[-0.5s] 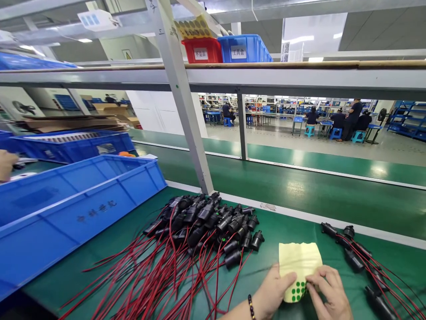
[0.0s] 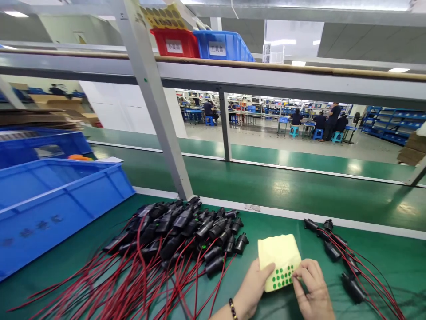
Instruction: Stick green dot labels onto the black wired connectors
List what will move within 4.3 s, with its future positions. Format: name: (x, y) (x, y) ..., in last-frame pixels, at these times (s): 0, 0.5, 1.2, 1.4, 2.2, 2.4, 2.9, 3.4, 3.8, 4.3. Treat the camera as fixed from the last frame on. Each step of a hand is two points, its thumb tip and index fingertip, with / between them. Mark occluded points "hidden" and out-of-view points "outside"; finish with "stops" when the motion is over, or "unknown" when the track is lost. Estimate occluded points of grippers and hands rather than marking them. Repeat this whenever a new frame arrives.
yellow sheet of green dot labels: (280, 261) (277, 252) stops
black wired connector: (353, 288) (350, 283) (282, 269) (278, 278) (281, 289) (281, 290) (281, 292) (280, 292) (282, 297) (281, 297)
green dot label: (293, 275) hidden hidden hidden (289, 279) (289, 280) (290, 283) hidden hidden hidden
left hand: (279, 263)/(279, 256) (269, 259)/(259, 238) (282, 281)/(289, 278) (290, 303)/(287, 283) (291, 308)/(285, 294) (293, 307)/(285, 296) (293, 309)/(285, 297) (292, 306)/(287, 297) (290, 311)/(294, 297) (286, 310)/(294, 297)
right hand: (296, 278)/(293, 282) (361, 285)/(351, 253) (289, 281)/(298, 253) (303, 277)/(301, 268) (291, 285)/(292, 297) (291, 289)/(290, 298) (289, 295)/(287, 300) (292, 291)/(288, 279) (287, 300)/(286, 282) (293, 301)/(287, 288)

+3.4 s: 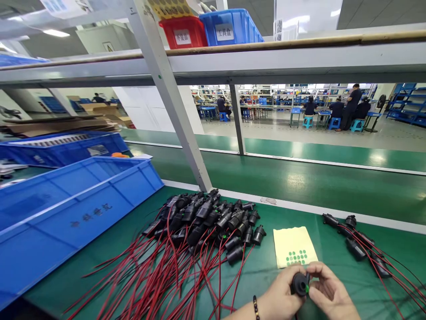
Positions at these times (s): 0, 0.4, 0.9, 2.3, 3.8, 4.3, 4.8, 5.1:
yellow sheet of green dot labels: (295, 246) (295, 246) (295, 246) (295, 246) (295, 246) (294, 250) (299, 261) (296, 264)
right hand: (312, 285)/(306, 272) (306, 292)/(304, 274) (313, 294)/(306, 280) unknown

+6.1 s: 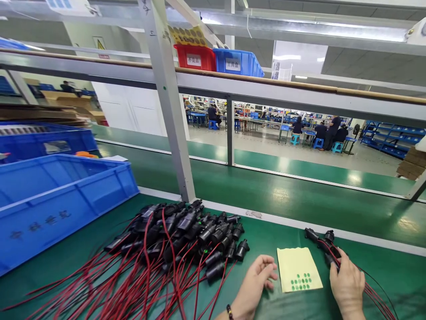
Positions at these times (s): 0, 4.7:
black wired connector: (332, 260) (282, 301)
left hand: (274, 264)/(272, 263) outside/(287, 301)

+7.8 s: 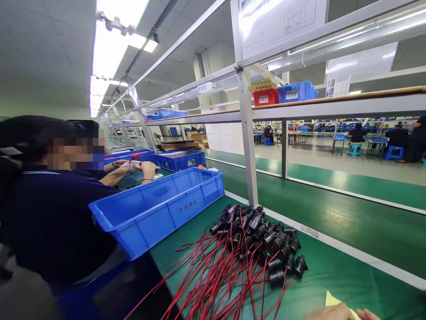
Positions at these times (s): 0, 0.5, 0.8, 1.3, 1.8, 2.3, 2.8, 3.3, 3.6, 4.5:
yellow sheet of green dot labels: (336, 304) (336, 304) (336, 304) (347, 315) (350, 319) (353, 297) (355, 298) (364, 302) (363, 301) (339, 281)

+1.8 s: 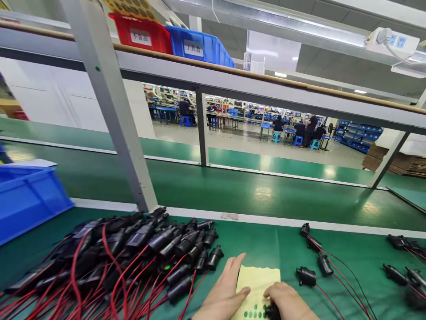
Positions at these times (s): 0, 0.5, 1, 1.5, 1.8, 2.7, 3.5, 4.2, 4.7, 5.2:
yellow sheet of green dot labels: (258, 290) (261, 270) (261, 272) (267, 271) (267, 271) (250, 264) (249, 269) stops
black wired connector: (273, 311) (282, 307) (295, 301) (295, 301) (295, 301) (291, 290) (251, 311) (258, 302) (258, 305) (257, 306)
green dot label: hidden hidden hidden (262, 294) (262, 295) hidden (284, 277) (271, 297) (268, 296) hidden
left hand: (243, 289)/(244, 255) (257, 273)/(253, 274) (262, 287)/(263, 281) (263, 290)/(265, 286) (264, 294)/(266, 290) (245, 273)/(244, 271) outside/(264, 308) outside/(261, 298) (271, 319)/(262, 302) (270, 317)/(263, 302)
right hand: outside/(262, 300) (290, 286)/(281, 276) (266, 295)/(259, 294) (266, 298)/(263, 296) (267, 298)/(263, 294) (301, 289)/(289, 260) (286, 289)/(283, 279) (273, 296)/(272, 304) (270, 303)/(268, 308) (269, 302)/(266, 311)

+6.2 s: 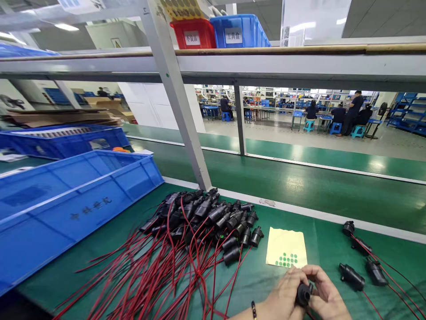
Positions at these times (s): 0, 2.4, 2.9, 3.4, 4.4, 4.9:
yellow sheet of green dot labels: (286, 248) (286, 248) (290, 249) (291, 244) (299, 262) (293, 256)
left hand: (298, 312)/(306, 291) (240, 228)/(244, 213) (282, 262)/(286, 240) (277, 242)/(269, 231) (298, 276)/(307, 259) (294, 261)/(295, 249)

